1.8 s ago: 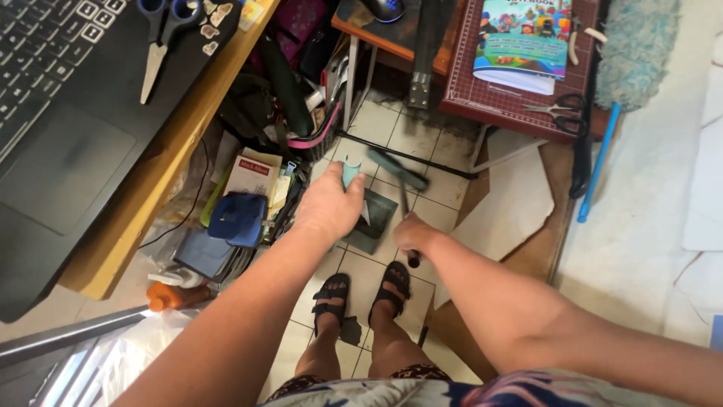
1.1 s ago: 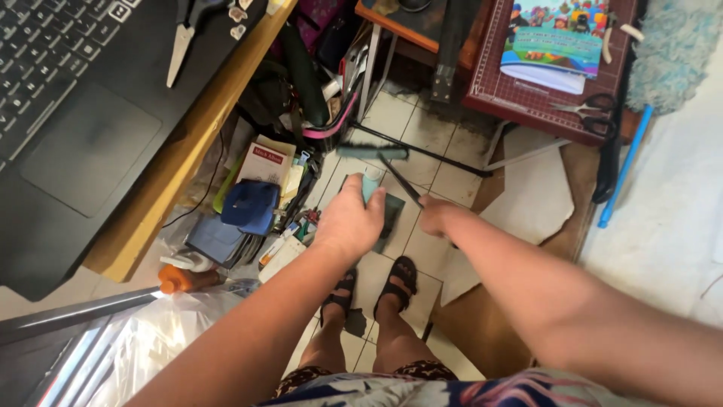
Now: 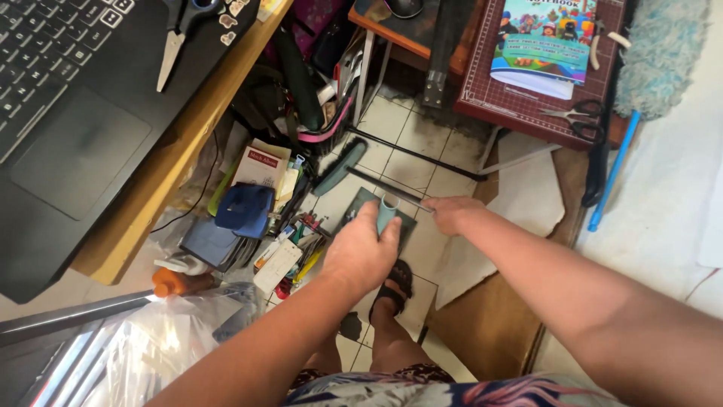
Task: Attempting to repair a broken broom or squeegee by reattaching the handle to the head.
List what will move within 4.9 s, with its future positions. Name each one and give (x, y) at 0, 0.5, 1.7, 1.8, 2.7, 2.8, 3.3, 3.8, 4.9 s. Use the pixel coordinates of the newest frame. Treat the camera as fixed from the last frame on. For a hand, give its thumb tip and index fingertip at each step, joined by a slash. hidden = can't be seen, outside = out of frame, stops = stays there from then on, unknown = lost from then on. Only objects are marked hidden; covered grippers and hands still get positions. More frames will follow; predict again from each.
broom with teal head and dark handle: (354, 172) (358, 166) (408, 182) (401, 168) (389, 172) (408, 183) (414, 186) (443, 232) (436, 231)
teal long-handled dustpan: (371, 211) (355, 211) (364, 222) (362, 221) (364, 222) (367, 224) (383, 229) (392, 257) (401, 266)
right hand: (437, 212)/(423, 201) (437, 214)/(427, 200) (481, 240)/(468, 221) (473, 235)/(461, 216) (467, 236)/(448, 214) (480, 250)/(463, 225) (473, 250)/(469, 232) (472, 292)/(473, 278) (465, 303)/(461, 285)

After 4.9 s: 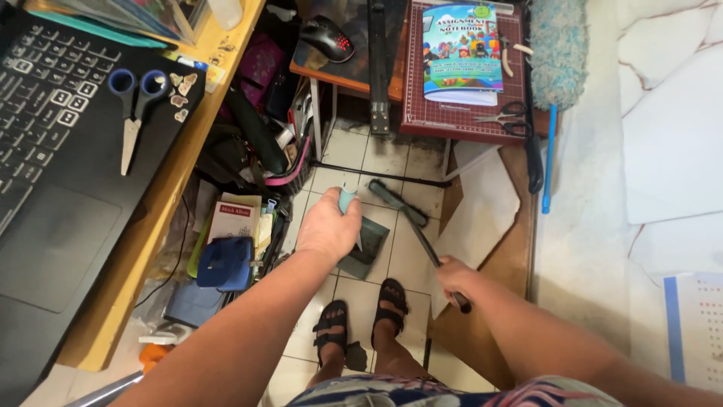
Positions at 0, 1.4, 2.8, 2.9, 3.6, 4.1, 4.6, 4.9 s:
broom with teal head and dark handle: (407, 211) (420, 171) (409, 190) (415, 207) (409, 207) (398, 205) (392, 208) (402, 205)
teal long-handled dustpan: (365, 244) (370, 224) (376, 226) (374, 229) (365, 235) stops
left hand: (355, 200)/(336, 188) (360, 194)/(339, 185) (363, 192)/(342, 182) (361, 194)/(341, 184) (358, 190)/(339, 183) (356, 184)/(332, 172) (356, 184)/(334, 175) (357, 186)/(337, 181)
right hand: (444, 274)/(439, 258) (451, 219)/(446, 203) (469, 266)/(465, 248) (473, 284)/(469, 264) (418, 258)/(421, 260) (419, 261)/(427, 247) (441, 271)/(431, 243) (453, 262)/(440, 241)

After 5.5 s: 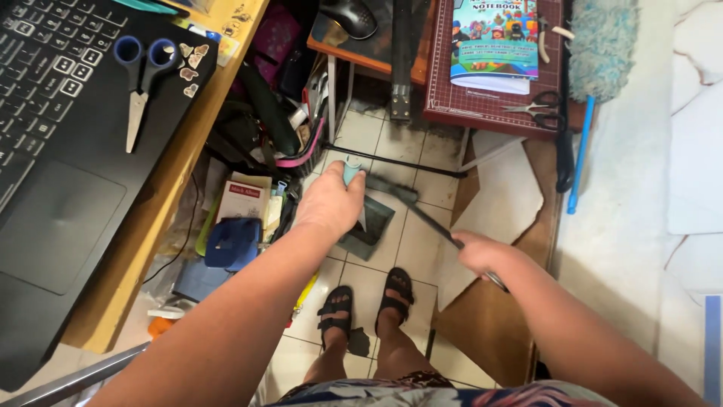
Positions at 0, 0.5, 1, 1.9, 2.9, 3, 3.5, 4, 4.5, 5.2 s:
broom with teal head and dark handle: (404, 200) (403, 218) (399, 220) (435, 185) (425, 198) (428, 198) (406, 194) (406, 202) (396, 220) (414, 240)
teal long-handled dustpan: (367, 226) (364, 231) (363, 233) (379, 226) (377, 239) (380, 240) (372, 241) (378, 241) (378, 246) (379, 260)
left hand: (360, 173)/(340, 168) (358, 177)/(337, 171) (357, 178)/(336, 173) (378, 191)/(360, 178) (380, 202)/(366, 188) (384, 200)/(369, 190) (377, 198)/(365, 192) (375, 198)/(363, 190) (378, 200)/(366, 189) (380, 215)/(368, 205)
right hand: (464, 254)/(452, 236) (467, 258)/(451, 240) (476, 267)/(457, 247) (474, 254)/(469, 233) (451, 271)/(453, 255) (451, 271)/(455, 249) (443, 267)/(445, 248) (451, 276)/(450, 258) (446, 289)/(445, 273) (453, 299)/(451, 282)

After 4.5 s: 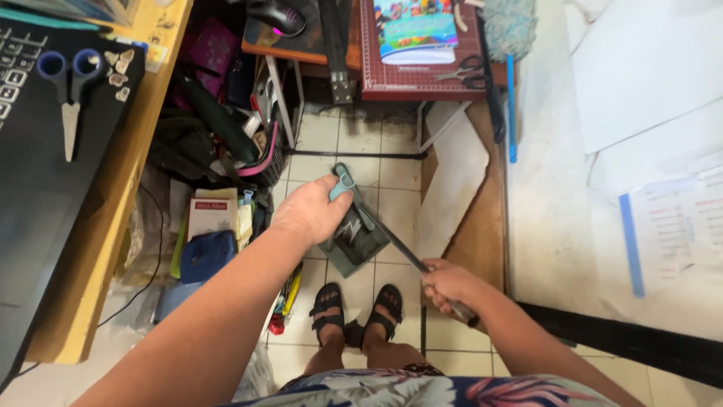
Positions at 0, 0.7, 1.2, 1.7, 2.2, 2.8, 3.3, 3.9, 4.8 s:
broom with teal head and dark handle: (371, 217) (391, 235) (400, 224) (384, 193) (365, 204) (357, 213) (354, 235) (376, 222) (358, 254)
teal long-handled dustpan: (352, 239) (355, 252) (364, 225) (359, 204) (341, 202) (337, 201) (338, 211) (344, 220) (349, 217)
left hand: (348, 193)/(337, 185) (352, 208)/(340, 200) (331, 234)/(317, 217) (315, 332)/(307, 341) (306, 341)/(297, 351) (299, 315)/(290, 325) (321, 292)/(311, 300) (329, 294)/(316, 301) (332, 285)/(319, 291)
right hand: (425, 278)/(422, 263) (433, 287)/(430, 272) (446, 289)/(444, 272) (436, 278)/(434, 258) (427, 291)/(426, 268) (418, 304)/(413, 273) (412, 330)/(410, 294) (439, 307)/(433, 283) (437, 337)/(433, 312)

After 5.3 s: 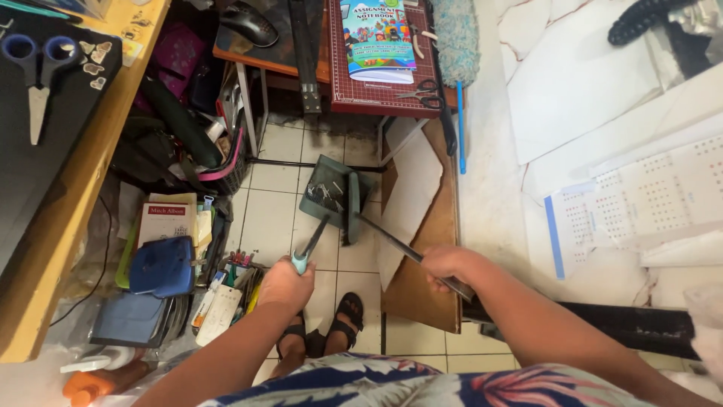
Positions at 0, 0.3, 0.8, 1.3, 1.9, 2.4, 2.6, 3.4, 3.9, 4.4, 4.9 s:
broom with teal head and dark handle: (357, 215) (344, 229) (332, 260) (356, 208) (322, 292) (366, 259) (375, 256) (380, 225) (329, 218) (360, 234) (362, 217)
teal long-handled dustpan: (332, 193) (330, 190) (332, 189) (328, 189) (327, 195) (325, 201) (329, 204) (339, 246) (345, 272) (346, 269) (354, 263)
left hand: (313, 263)/(295, 268) (310, 261)/(292, 267) (311, 253)/(292, 259) (312, 257)/(295, 263) (312, 246)/(292, 254) (306, 241)/(284, 249) (305, 240)/(283, 248) (337, 246)/(318, 227) (364, 249)/(347, 216) (353, 253)/(352, 222) (351, 237)/(345, 218)
right hand: (425, 267)/(423, 272) (420, 292)/(419, 291) (428, 317)/(423, 318) (415, 262)/(412, 256) (407, 335)/(395, 326) (441, 322)/(429, 315) (444, 313)/(438, 309) (432, 252)/(434, 265) (364, 220)/(365, 234) (346, 213)/(354, 241) (358, 204)/(372, 238)

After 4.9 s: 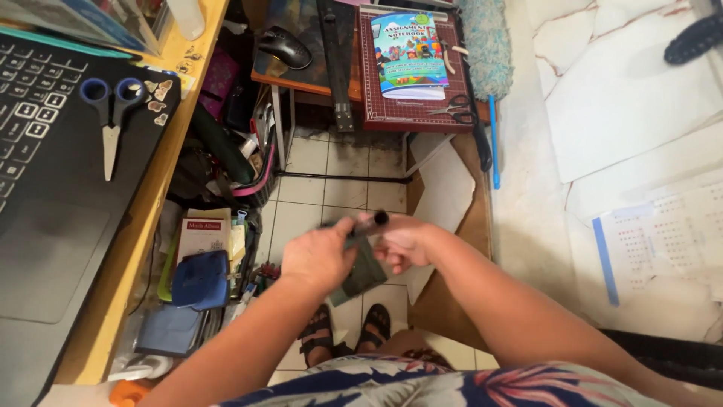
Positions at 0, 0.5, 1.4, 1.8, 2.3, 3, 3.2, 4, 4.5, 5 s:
broom with teal head and dark handle: (364, 227) (361, 194) (369, 198) (368, 197) (365, 197) (367, 200) (370, 202) (359, 193) (368, 186) (367, 183)
teal long-handled dustpan: (359, 274) (372, 233) (395, 220) (392, 213) (393, 212) (394, 210) (397, 212) (393, 209) stops
torn white board sheet: (444, 201) (443, 218) (446, 218) (448, 214) (434, 196) (429, 187) (428, 191) (421, 191) stops
left hand: (354, 249)/(347, 230) (360, 213)/(351, 197) (374, 212)/(360, 201) (373, 210)/(360, 197) (372, 210)/(359, 198) (375, 211)/(362, 196) (379, 212)/(367, 201) (368, 204)/(355, 197) (377, 199)/(365, 195) (377, 197)/(362, 189)
right hand: (359, 215)/(376, 247) (452, 235)/(455, 244) (468, 200)/(470, 199) (468, 217)/(468, 224) (457, 174)/(460, 174) (436, 191)/(456, 172) (433, 180)/(455, 157) (423, 180)/(442, 161) (423, 177)/(441, 153) (423, 173)/(438, 147)

